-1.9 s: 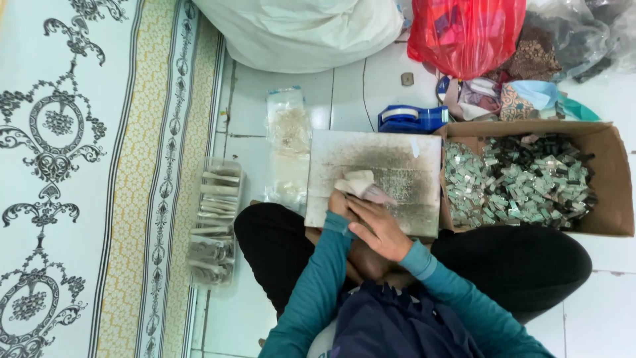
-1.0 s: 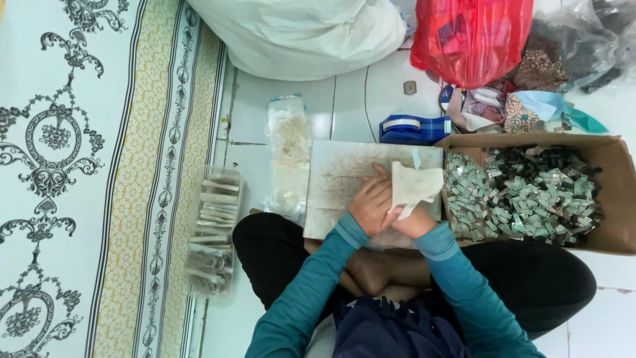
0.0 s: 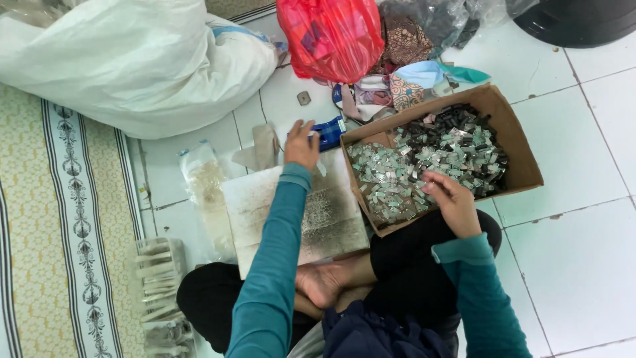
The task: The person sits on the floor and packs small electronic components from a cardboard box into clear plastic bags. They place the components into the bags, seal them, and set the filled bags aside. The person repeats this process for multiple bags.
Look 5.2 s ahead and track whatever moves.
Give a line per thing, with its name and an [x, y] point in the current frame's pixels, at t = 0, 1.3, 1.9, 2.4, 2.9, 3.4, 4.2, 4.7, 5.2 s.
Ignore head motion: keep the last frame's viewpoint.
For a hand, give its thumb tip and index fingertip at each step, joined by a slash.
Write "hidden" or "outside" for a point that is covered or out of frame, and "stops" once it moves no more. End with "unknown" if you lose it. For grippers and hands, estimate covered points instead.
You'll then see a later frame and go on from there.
left hand: [315, 137]/[310, 123] [363, 174]/[375, 162] [357, 174]/[365, 151] [353, 171]/[355, 149] [354, 168]/[354, 149] [355, 167]/[356, 149] [356, 171]/[358, 152] [357, 177]/[363, 158] [354, 189]/[346, 177]
right hand: [429, 186]/[424, 174] [387, 167]/[381, 158] [389, 158]/[379, 145] [387, 166]/[378, 165] [381, 163]/[371, 154] [382, 161]/[374, 158] [378, 169]/[379, 167] [374, 177]/[374, 173] [360, 186]/[358, 180]

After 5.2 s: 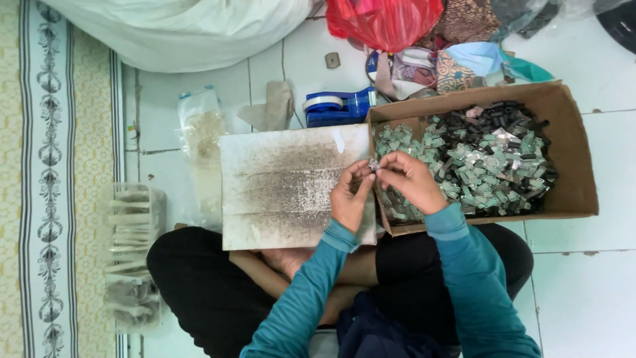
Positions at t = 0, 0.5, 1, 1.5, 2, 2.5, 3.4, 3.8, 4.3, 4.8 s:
small metal plate: [374, 165] [303, 186] stops
small metal plate: hidden hidden hidden hidden [390, 147] [388, 161] hidden hidden hidden hidden
left hand: [371, 177]/[365, 161] [308, 185]/[302, 168] [389, 154]/[396, 138] [378, 155]/[385, 142] [382, 155]/[386, 140] [390, 168]/[385, 142] [378, 170]/[388, 156] [387, 165]/[385, 164] [384, 165]/[377, 158] [389, 143]/[385, 128]
right hand: [378, 175]/[378, 168] [347, 178]/[341, 168] [394, 163]/[390, 153] [380, 160]/[389, 153] [392, 150]/[392, 143] [394, 153]/[398, 137] [392, 142]/[386, 136] [400, 150]/[399, 138] [387, 148]/[394, 142] [398, 143]/[398, 139]

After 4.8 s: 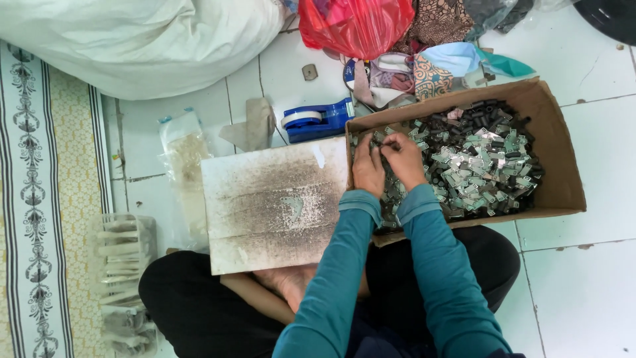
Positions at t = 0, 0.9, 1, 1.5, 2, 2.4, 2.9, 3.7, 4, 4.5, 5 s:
small metal plate: [378, 145] [298, 190] [295, 195] [293, 205] [293, 205] [293, 205] [293, 205] hidden hidden hidden hidden
small metal plate: hidden hidden hidden hidden hidden [378, 143] [324, 175] hidden hidden hidden hidden
left hand: [373, 148]/[368, 133] [284, 201]/[286, 189] [283, 200]/[286, 186] [383, 180]/[383, 170] [376, 187]/[376, 185] [377, 163]/[375, 143] [333, 182]/[324, 164] [372, 177]/[386, 165] [376, 188]/[382, 180] [375, 183]/[378, 165] [373, 173]/[380, 159]
right hand: [383, 147]/[382, 142] [312, 193]/[305, 188] [324, 183]/[317, 177] [397, 145]/[392, 138] [377, 148]/[378, 144] [380, 142]/[382, 139] [328, 172]/[324, 166] [427, 156]/[421, 146] [424, 162]/[418, 155] [405, 159]/[407, 156] [383, 169]/[381, 163]

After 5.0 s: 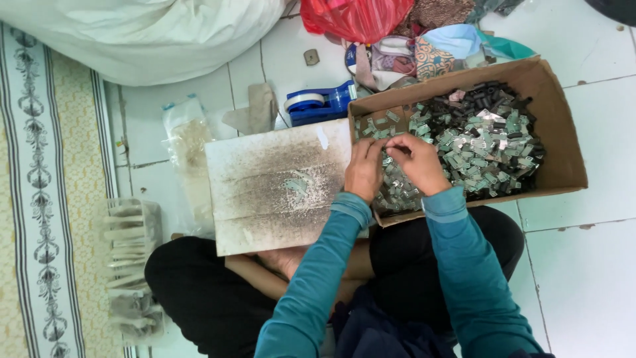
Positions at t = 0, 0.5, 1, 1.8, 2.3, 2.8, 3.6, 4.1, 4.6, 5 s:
small metal plate: [385, 148] [299, 182] hidden hidden hidden hidden hidden hidden hidden hidden
small metal plate: hidden hidden hidden hidden hidden hidden [328, 173] [283, 167] stops
left hand: [378, 155]/[385, 141] [290, 193]/[293, 175] [390, 174]/[398, 164] [379, 183]/[371, 186] [378, 182]/[371, 183] [380, 174]/[381, 164] [318, 179]/[316, 162] [345, 169]/[355, 153] [380, 163]/[378, 157] [372, 161]/[371, 159]
right hand: [388, 150]/[386, 144] [322, 183]/[314, 175] [438, 155]/[430, 151] [403, 145]/[390, 131] [398, 151]/[386, 146] [388, 150]/[378, 145] [334, 181]/[330, 171] [423, 139]/[418, 129] [395, 181]/[392, 181] [408, 154]/[395, 146]

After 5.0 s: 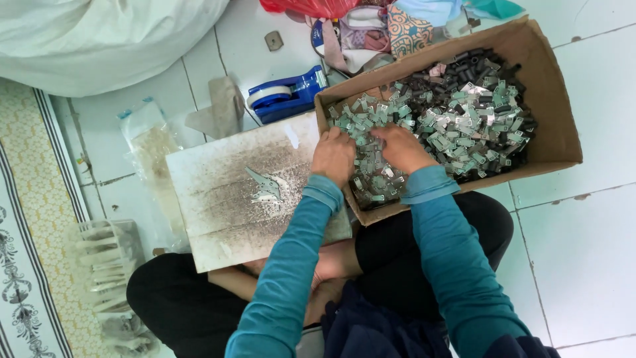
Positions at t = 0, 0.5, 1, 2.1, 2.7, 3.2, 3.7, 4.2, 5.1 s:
small metal plate: hidden hidden hidden hidden [324, 156] [260, 187] hidden hidden hidden
left hand: [348, 153]/[347, 151] [347, 148]/[349, 144] [349, 145]/[350, 141] [351, 149]/[353, 142] [324, 161]/[327, 158] [260, 194]/[255, 175] [354, 161]/[355, 141] [350, 155]/[352, 140] [304, 181]/[301, 162]
right hand: [385, 141]/[371, 133] [376, 150]/[367, 145] [384, 140]/[374, 142] [371, 158]/[368, 152] [330, 166]/[324, 157] [320, 164]/[312, 154] [376, 149]/[375, 140] [376, 152]/[378, 147] [311, 180]/[302, 172]

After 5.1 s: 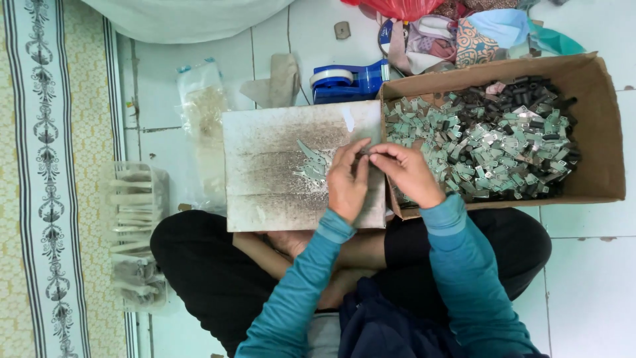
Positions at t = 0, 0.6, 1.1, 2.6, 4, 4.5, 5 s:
small metal plate: hidden hidden hidden [420, 143] [423, 136] [408, 138] [308, 166]
left hand: [366, 157]/[369, 138] [400, 149]/[413, 133] [404, 160]/[406, 140] [416, 141]/[406, 121] [413, 148]/[423, 128] [408, 146]/[414, 134] [305, 172]/[308, 161]
right hand: [374, 157]/[367, 148] [454, 126]/[449, 117] [424, 143]/[427, 133] [432, 144]/[432, 120] [434, 141]/[440, 107] [439, 131]/[455, 99] [373, 147]/[371, 129]

